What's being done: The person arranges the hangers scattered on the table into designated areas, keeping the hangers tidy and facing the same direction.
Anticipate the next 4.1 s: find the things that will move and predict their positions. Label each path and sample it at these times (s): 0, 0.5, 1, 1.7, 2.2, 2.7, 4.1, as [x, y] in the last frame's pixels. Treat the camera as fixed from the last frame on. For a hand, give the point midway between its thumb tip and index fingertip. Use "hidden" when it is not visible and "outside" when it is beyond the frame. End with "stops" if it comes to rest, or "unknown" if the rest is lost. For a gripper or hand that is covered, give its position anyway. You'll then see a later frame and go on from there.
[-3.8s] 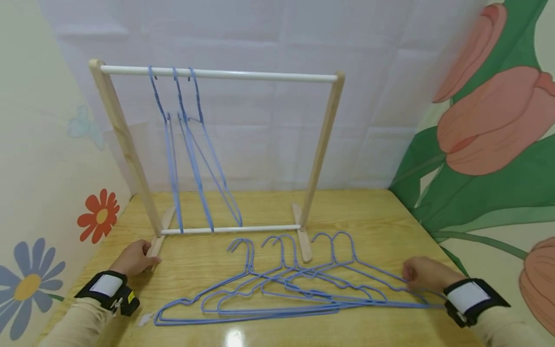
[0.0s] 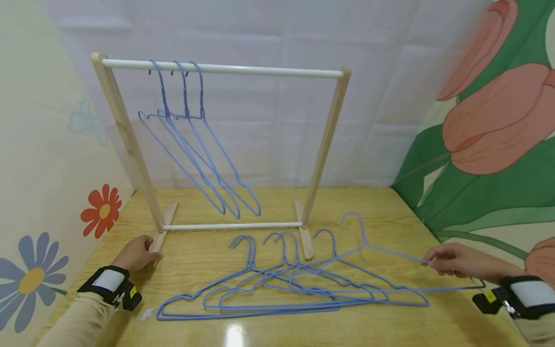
blue wire hanger: [369, 266] [369, 254] [368, 243] [340, 205] [315, 178] [283, 149] [229, 131]

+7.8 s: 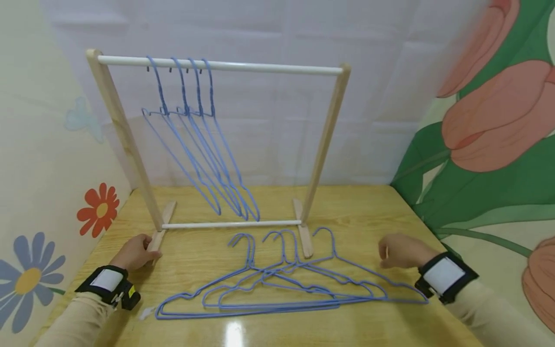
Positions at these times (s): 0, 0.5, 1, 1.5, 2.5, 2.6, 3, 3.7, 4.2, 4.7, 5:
blue wire hanger: [335, 277] [335, 277] [335, 276] [335, 275] [336, 273] [336, 273] [337, 271] [339, 254] [340, 248] [337, 230] [334, 210]
right hand: [395, 264] [394, 275] unknown

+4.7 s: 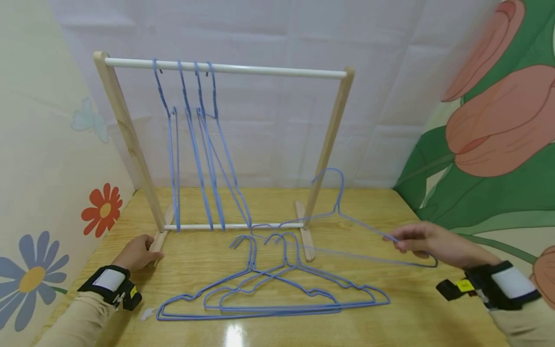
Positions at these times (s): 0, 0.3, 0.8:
blue wire hanger: [339, 232] [336, 213] hidden
right hand: [404, 244] [401, 229] unknown

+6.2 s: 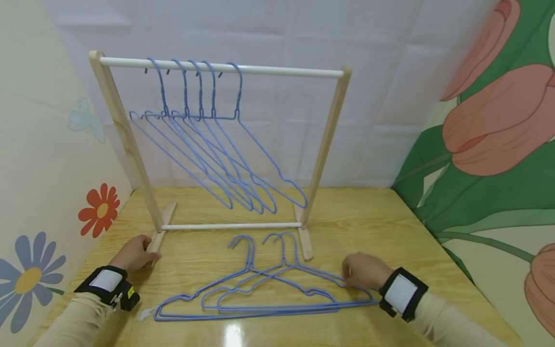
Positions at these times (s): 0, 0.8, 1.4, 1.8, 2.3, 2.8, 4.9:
blue wire hanger: [298, 283] [298, 284] [299, 283] [300, 281] [299, 272] [306, 267] [316, 151]
right hand: [358, 283] [360, 284] [363, 279] [363, 275] [362, 262] [371, 253] [387, 171]

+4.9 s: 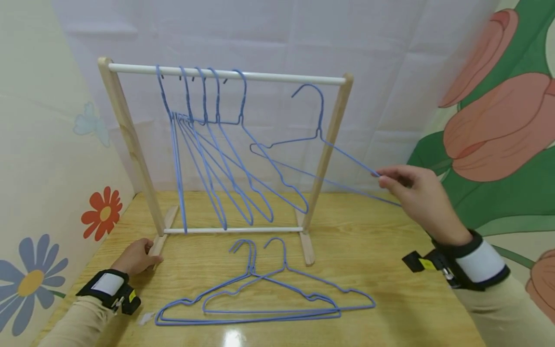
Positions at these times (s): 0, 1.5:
blue wire hanger: [319, 155] [275, 140]
right hand: [389, 176] [334, 161]

